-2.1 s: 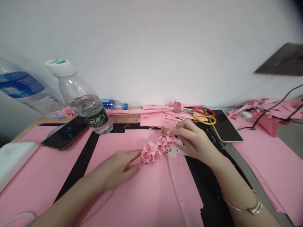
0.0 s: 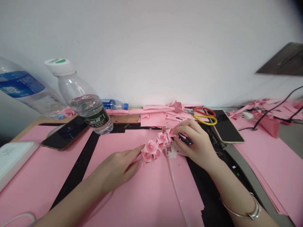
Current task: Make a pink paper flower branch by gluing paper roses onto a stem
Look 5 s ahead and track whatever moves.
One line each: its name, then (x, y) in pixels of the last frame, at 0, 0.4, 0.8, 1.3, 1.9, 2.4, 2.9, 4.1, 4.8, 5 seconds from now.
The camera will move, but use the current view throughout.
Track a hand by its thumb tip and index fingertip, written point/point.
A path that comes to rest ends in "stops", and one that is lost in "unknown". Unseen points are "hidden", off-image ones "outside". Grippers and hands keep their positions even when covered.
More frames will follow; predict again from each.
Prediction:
pink paper rose branch: (154, 148) (155, 148) (155, 148) (143, 134) (135, 129) (129, 126) (132, 128) (158, 156) stops
left hand: (138, 159)/(146, 147) (138, 161)/(146, 148) (140, 159)/(147, 149) (138, 150)/(138, 151) (136, 144)/(132, 145) (133, 142)/(129, 140) (133, 144)/(133, 134) (146, 171)/(148, 171) stops
right hand: (178, 135)/(173, 135) (178, 135)/(174, 138) (177, 134)/(172, 136) (201, 124)/(197, 118) (203, 121)/(199, 115) (205, 121)/(201, 115) (221, 123)/(219, 116) (179, 147)/(179, 134) (177, 145)/(180, 136) (176, 145)/(181, 136)

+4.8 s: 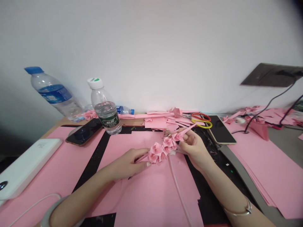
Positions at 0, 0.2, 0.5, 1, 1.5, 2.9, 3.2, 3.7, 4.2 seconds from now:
pink paper rose branch: (161, 150) (161, 150) (160, 150) (145, 135) (145, 134) (144, 132) (143, 133) (142, 132) (140, 130)
pale pink hot glue gun: (173, 152) (173, 152) (173, 152) (175, 147) (186, 138) (202, 130) (205, 123) (201, 125) (201, 127)
left hand: (151, 163)/(153, 164) (151, 163)/(153, 164) (152, 162)/(154, 163) (144, 145)/(142, 146) (143, 145)/(142, 146) (142, 143)/(138, 146) (143, 143)/(139, 146) (142, 143)/(141, 143) (141, 142)/(140, 141)
right hand: (175, 141)/(178, 134) (175, 141)/(178, 134) (174, 142)/(177, 133) (183, 154)/(181, 143) (196, 143)/(191, 134) (208, 135)/(208, 128) (209, 130)/(210, 122) (205, 132)/(205, 124) (179, 139)/(177, 138)

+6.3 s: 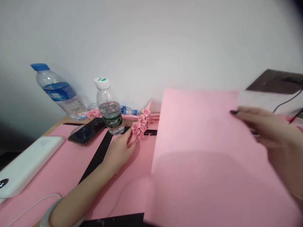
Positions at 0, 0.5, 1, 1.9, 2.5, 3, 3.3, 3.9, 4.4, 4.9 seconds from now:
pink paper sheet: (206, 148) (167, 175) (166, 177) (162, 183) (160, 181) stops
left hand: (135, 139)/(137, 132) (131, 138)/(134, 130) (143, 143)/(146, 131) (142, 147)/(155, 145) (149, 151)/(156, 143) (151, 150)/(157, 146) (154, 150)/(158, 149) (154, 149)/(157, 145) (154, 150)/(155, 148) (153, 151)/(156, 149)
right hand: (219, 120)/(223, 124) (187, 152)/(191, 154) (187, 153)/(189, 156) (175, 146)/(165, 142) (170, 147)/(161, 141) (168, 145)/(166, 147) (166, 149)/(165, 147) (166, 150)/(163, 149) (167, 151)/(165, 150) (166, 155)/(163, 149)

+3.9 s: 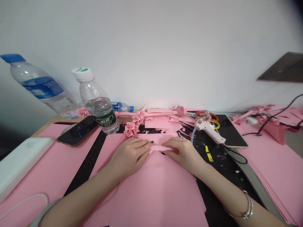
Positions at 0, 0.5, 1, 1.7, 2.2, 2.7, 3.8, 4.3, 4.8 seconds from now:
left hand: (150, 149)/(154, 145) (151, 151)/(153, 148) (149, 152)/(153, 150) (150, 153)/(152, 149) (145, 146)/(152, 144) (146, 154)/(151, 142) (144, 140)/(148, 145) (146, 142)/(149, 149) (144, 145)/(150, 148)
right hand: (165, 150)/(161, 148) (166, 151)/(163, 150) (165, 155)/(162, 149) (170, 153)/(158, 150) (172, 146)/(162, 142) (165, 156)/(160, 141) (165, 143)/(164, 144) (165, 144)/(160, 146) (167, 149)/(157, 144)

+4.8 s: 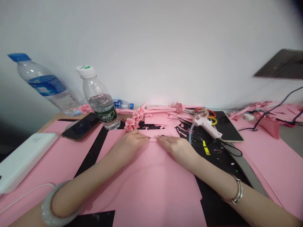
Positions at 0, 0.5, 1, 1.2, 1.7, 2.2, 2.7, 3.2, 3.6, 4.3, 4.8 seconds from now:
pink paper sheet: (157, 176) (157, 178) (157, 179) (157, 180) (157, 180) (157, 179) (156, 180) (156, 181) (156, 182) stops
left hand: (144, 140)/(150, 142) (142, 146)/(149, 144) (141, 151)/(149, 148) (141, 152)/(148, 150) (138, 144)/(147, 146) (140, 146)/(147, 146) (139, 148)/(146, 145) (134, 149)/(147, 147) (137, 144)/(146, 148) (138, 145)/(145, 150) (136, 149)/(145, 151)
right hand: (166, 144)/(156, 139) (166, 148)/(157, 141) (168, 152)/(158, 144) (169, 155)/(159, 146) (171, 149)/(162, 146) (169, 142)/(165, 142) (169, 143)/(168, 144) (171, 144)/(167, 145) (170, 145)/(169, 148) (172, 146)/(171, 148) (174, 149)/(172, 153)

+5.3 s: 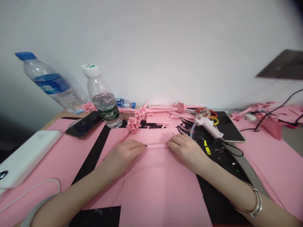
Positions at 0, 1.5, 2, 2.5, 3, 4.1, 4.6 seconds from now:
pink paper sheet: (162, 181) (159, 181) (159, 182) (159, 184) (159, 187) (158, 186) (160, 181)
left hand: (137, 149)/(147, 150) (136, 147)/(148, 150) (137, 149)/(147, 151) (134, 150)/(146, 156) (135, 155)/(141, 162) (137, 152)/(142, 157) (137, 149)/(142, 154)
right hand: (172, 146)/(168, 147) (173, 147)/(173, 150) (173, 149)/(169, 150) (172, 151)/(171, 156) (172, 155)/(170, 163) (171, 153)/(171, 155) (170, 147)/(167, 150)

